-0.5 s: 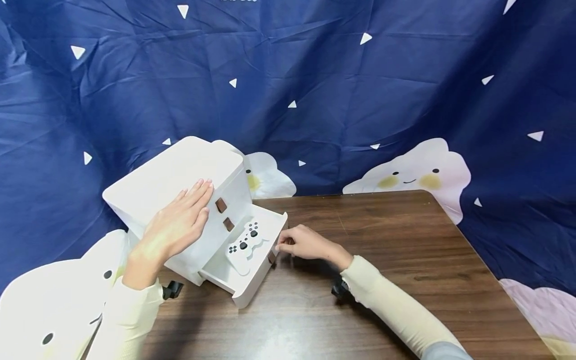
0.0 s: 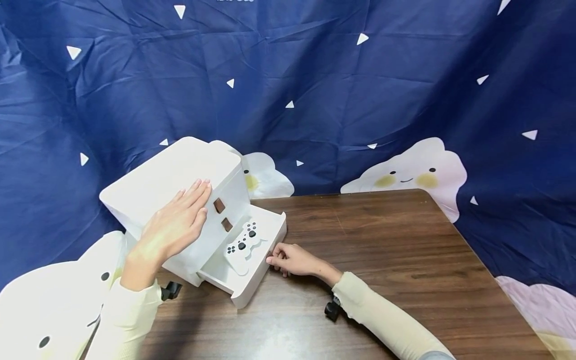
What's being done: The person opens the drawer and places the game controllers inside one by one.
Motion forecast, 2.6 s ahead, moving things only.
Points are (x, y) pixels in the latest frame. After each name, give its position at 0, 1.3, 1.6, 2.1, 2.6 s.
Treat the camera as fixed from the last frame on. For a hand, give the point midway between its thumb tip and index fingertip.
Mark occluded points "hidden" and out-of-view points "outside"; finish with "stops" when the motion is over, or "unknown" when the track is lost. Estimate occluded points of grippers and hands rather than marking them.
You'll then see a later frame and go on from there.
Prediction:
white plastic drawer: (256, 260) (241, 257) (231, 253) (223, 250) (222, 251)
right hand: (278, 261) (258, 254) (247, 248) (237, 244) (239, 245)

